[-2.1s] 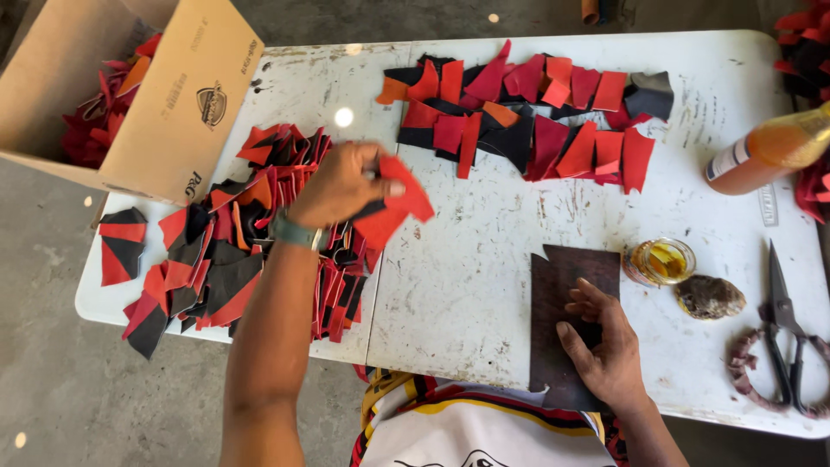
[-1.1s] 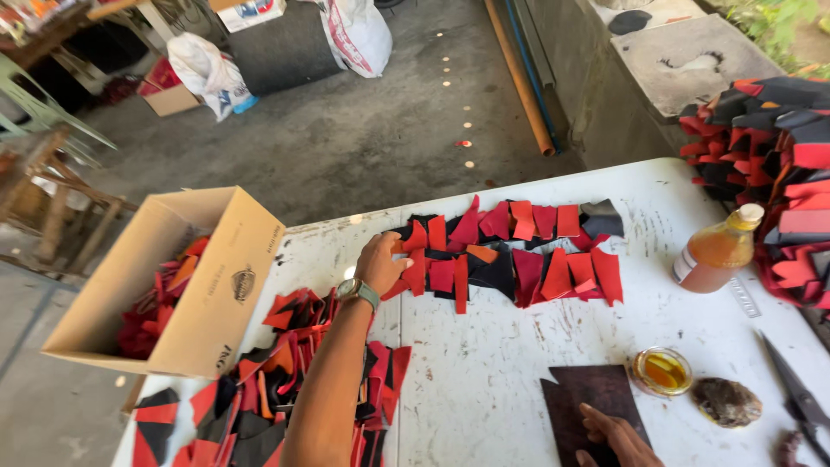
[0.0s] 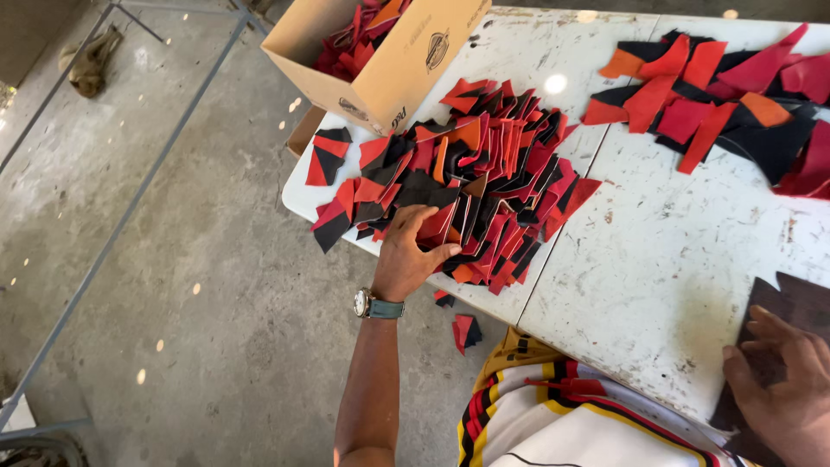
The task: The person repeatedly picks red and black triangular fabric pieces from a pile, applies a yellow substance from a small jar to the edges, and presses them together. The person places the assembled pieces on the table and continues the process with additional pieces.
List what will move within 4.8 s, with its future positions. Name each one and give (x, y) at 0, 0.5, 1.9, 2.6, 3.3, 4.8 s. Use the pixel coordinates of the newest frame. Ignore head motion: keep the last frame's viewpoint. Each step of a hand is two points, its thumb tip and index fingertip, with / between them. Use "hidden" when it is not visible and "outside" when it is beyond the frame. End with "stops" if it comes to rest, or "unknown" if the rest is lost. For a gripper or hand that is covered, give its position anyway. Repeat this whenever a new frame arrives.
small stack of red and black fabric pieces: hidden (442, 215) (785, 349) (779, 354) (760, 336) (794, 355)
left hand: (457, 248)/(434, 212) (438, 233)/(431, 213) (770, 363)/(790, 341) (767, 358)/(783, 337) (724, 341)/(730, 326) (776, 358)/(745, 344)
right hand: (736, 351)/(767, 324) (733, 360)/(761, 323) (805, 370)/outside outside outside outside

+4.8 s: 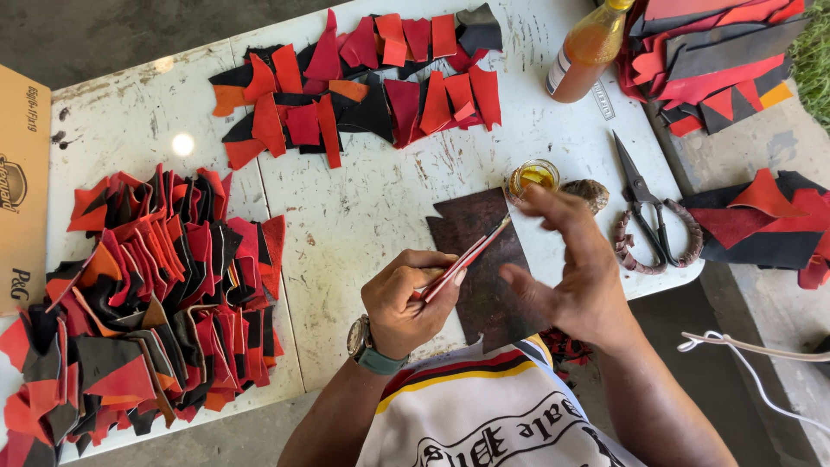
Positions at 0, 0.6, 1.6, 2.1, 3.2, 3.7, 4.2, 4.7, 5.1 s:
small stack of red and black fabric pieces: (463, 262) (474, 266) (465, 268) (436, 254) (462, 257) (462, 253) (458, 256) (463, 262) (452, 246)
left hand: (458, 270)/(437, 277) (462, 278)/(444, 279) (451, 279)/(438, 282) (426, 266)/(411, 271) (454, 264)/(434, 276) (445, 266)/(436, 269) (450, 262)/(429, 274) (449, 269)/(431, 281) (451, 252)/(436, 259)
right hand: (507, 275)/(534, 197) (525, 258)/(544, 197) (495, 290)/(505, 248) (541, 223)/(541, 187) (491, 338)/(481, 243) (475, 351)/(455, 294) (478, 324)/(473, 255) (502, 283)/(521, 200) (471, 319)/(472, 249)

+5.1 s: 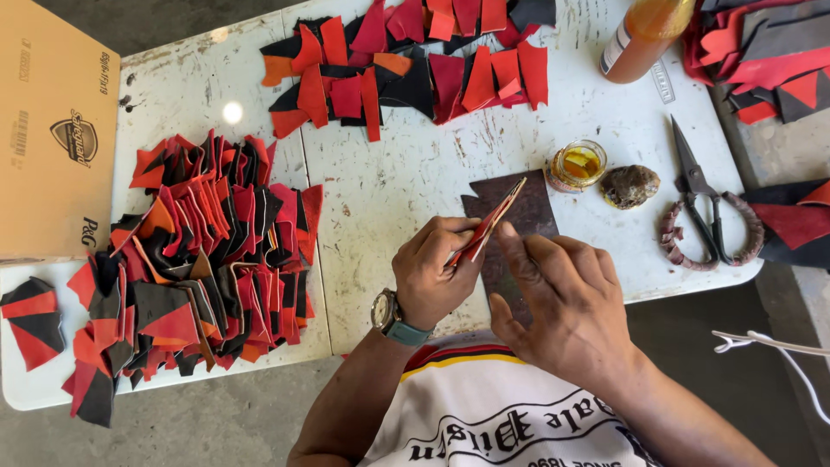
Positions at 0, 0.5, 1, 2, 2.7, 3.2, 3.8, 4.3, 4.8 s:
small stack of red and black fabric pieces: (485, 227) (482, 226) (488, 227) (475, 240) (472, 255) (464, 247) (468, 226) (470, 240) (459, 234)
left hand: (483, 234)/(467, 239) (481, 233)/(465, 238) (468, 242)/(464, 240) (462, 247)/(457, 239) (476, 262)/(471, 248) (471, 249)/(461, 242) (460, 238)/(445, 238) (442, 252)/(442, 259) (451, 236)/(440, 236)
right hand: (498, 302)/(505, 231) (496, 322)/(495, 264) (516, 280)/(505, 229) (599, 189)/(606, 172) (517, 306)/(488, 251) (516, 277)/(501, 216) (478, 332)/(461, 288) (517, 273)/(511, 207) (556, 250)/(576, 176)

